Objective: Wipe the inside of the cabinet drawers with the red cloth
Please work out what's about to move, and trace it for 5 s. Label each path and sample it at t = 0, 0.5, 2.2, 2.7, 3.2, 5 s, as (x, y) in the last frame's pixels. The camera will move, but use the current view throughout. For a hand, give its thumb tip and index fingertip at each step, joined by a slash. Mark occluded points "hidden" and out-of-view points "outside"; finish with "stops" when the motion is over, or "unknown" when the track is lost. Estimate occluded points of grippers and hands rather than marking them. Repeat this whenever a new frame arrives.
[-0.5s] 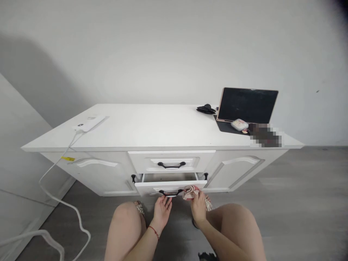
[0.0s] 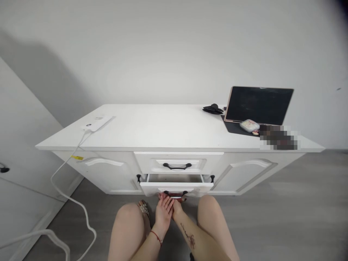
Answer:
red patterned cloth: (179, 192) (160, 191) hidden (183, 225) (178, 228) (188, 217)
white drawer with black handle: (176, 190) (177, 183) stops
left hand: (164, 198)/(167, 196) (152, 202)/(153, 200) (184, 190)/(185, 191) (191, 233)/(185, 213) (184, 234)/(184, 216) (202, 237)/(201, 219)

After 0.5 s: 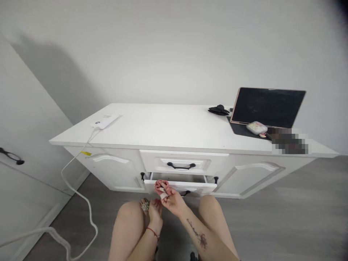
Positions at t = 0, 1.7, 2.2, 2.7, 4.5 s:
red patterned cloth: (163, 189) hidden (186, 224) (182, 226) (191, 215)
left hand: (155, 200)/(156, 198) (187, 190)/(188, 191) (194, 232)/(188, 212) (187, 232)/(187, 215) (205, 236)/(204, 218)

